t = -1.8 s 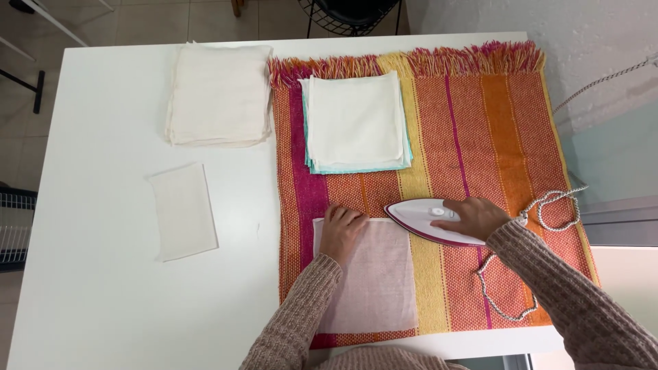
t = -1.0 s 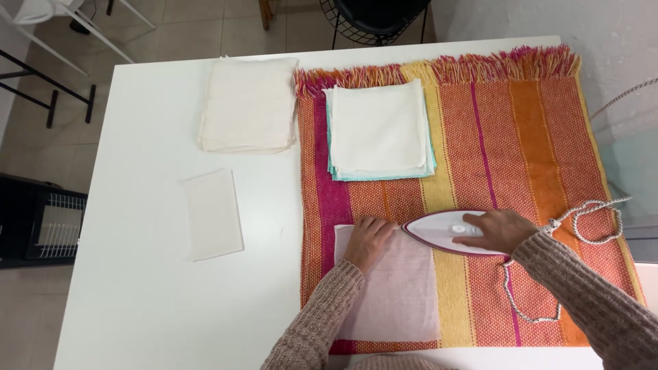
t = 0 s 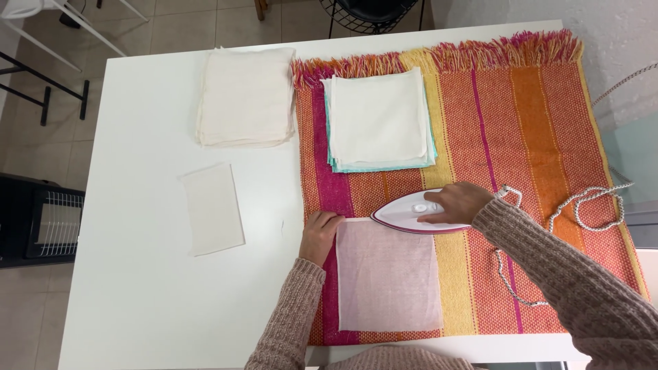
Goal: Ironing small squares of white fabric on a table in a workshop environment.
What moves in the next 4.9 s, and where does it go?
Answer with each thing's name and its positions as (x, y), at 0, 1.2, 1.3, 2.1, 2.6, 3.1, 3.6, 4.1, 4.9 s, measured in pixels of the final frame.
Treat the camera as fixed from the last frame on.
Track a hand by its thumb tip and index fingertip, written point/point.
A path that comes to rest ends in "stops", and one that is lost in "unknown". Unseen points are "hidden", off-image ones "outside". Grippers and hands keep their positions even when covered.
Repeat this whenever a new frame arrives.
white and magenta iron: (423, 212) (364, 215) (363, 217) (368, 213) (432, 223) (496, 218) (502, 219) stops
thin white fabric square: (389, 274) (389, 274) (389, 274) (389, 274) (389, 274) (389, 274) (388, 282) (383, 279) (386, 243)
left hand: (338, 220)/(344, 219) (303, 239)/(297, 212) (303, 240)/(293, 211) (308, 234)/(297, 213) (341, 240)/(335, 218) (343, 226)/(338, 214) (347, 230)/(343, 225) (334, 226)/(337, 219) (339, 206)/(342, 191)
right hand: (421, 219)/(435, 206) (355, 222)/(367, 206) (353, 225)/(364, 208) (357, 220)/(370, 205) (419, 224)/(434, 211) (483, 205)/(502, 194) (380, 232)/(374, 216) (423, 229)/(420, 221) (422, 201)/(418, 196)

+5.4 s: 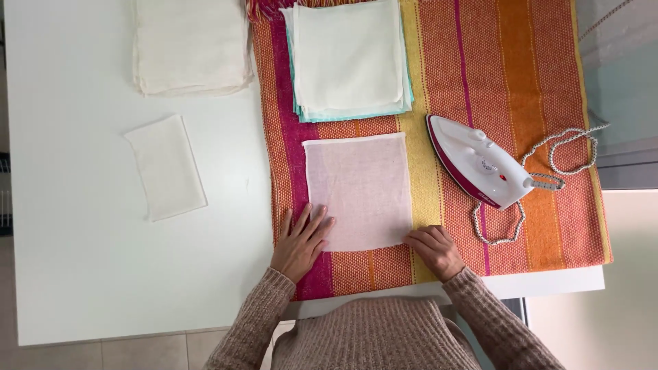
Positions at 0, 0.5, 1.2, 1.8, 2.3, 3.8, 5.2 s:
white and magenta iron: (479, 161) (479, 161) (479, 161) (479, 161) (469, 155) (448, 248) (399, 242)
left hand: (325, 239)/(333, 218) (381, 249)/(387, 240) (399, 245)/(404, 242) (398, 244)/(405, 241) (398, 242)/(404, 238) (348, 244)/(351, 237) (311, 242)/(305, 240)
right hand: (411, 241)/(404, 240) (409, 243)/(409, 240) (410, 238)/(413, 234) (497, 230)/(501, 228) (459, 143)/(480, 129) (438, 265)/(453, 250) (382, 257)/(397, 241)

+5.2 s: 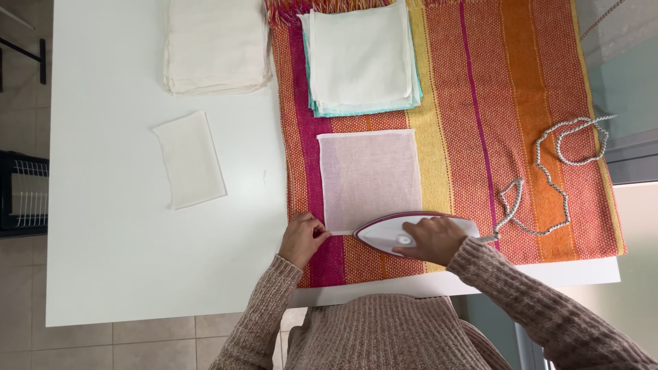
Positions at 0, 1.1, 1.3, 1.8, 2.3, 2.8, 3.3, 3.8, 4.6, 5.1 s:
white and magenta iron: (413, 235) (371, 234) (370, 231) (379, 234) (422, 240) (453, 236) (375, 234) (366, 236) (423, 233) (482, 215)
left hand: (327, 235)/(322, 234) (284, 237)/(286, 212) (281, 238)/(283, 210) (294, 251)/(306, 231) (328, 261)/(330, 245) (327, 261)/(327, 241) (306, 259)/(299, 236) (298, 264)/(288, 240) (336, 256)/(328, 231) (329, 242)/(316, 218)
right hand: (397, 248)/(411, 233) (351, 251)/(365, 232) (350, 249)/(365, 229) (357, 246)/(371, 225) (403, 243)/(423, 233) (436, 247)/(451, 232) (354, 247)/(371, 230) (345, 248)/(361, 230) (410, 229)/(430, 225) (469, 203)/(495, 198)

